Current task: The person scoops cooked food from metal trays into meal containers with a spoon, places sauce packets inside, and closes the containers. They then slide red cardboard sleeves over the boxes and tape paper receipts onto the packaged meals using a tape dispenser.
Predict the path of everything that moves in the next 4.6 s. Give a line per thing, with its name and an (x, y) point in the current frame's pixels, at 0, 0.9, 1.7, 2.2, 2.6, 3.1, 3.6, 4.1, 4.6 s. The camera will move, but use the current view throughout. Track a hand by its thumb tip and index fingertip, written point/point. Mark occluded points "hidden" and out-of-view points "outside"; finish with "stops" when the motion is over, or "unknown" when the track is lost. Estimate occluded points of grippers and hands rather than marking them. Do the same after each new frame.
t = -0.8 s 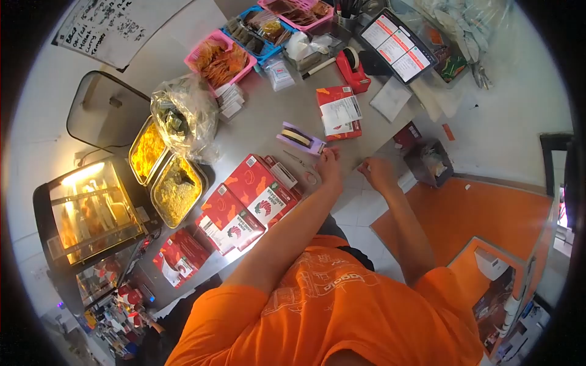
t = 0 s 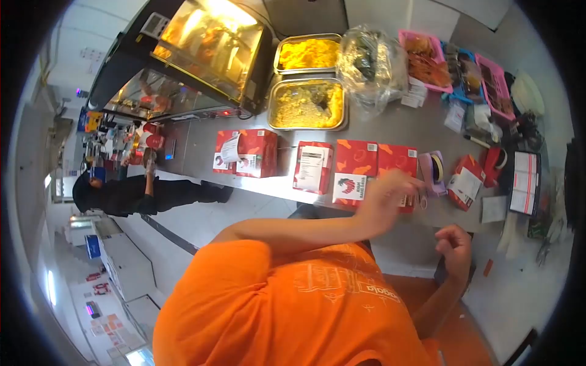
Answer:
left hand: (409, 185)/(414, 186) (209, 147)/(207, 144) (219, 147)/(217, 145) (218, 147)/(214, 147) (215, 146)/(215, 144) (230, 152)/(218, 137) (225, 149)/(226, 142) (237, 148)/(239, 147) (208, 168)/(211, 165)
right hand: (436, 240)/(437, 236) (242, 145)/(250, 143) (244, 151)/(251, 142) (246, 152)/(254, 145) (254, 153)/(267, 145) (263, 143)/(270, 136) (276, 152)/(273, 157) (263, 148)/(270, 148) (267, 181)/(272, 175)

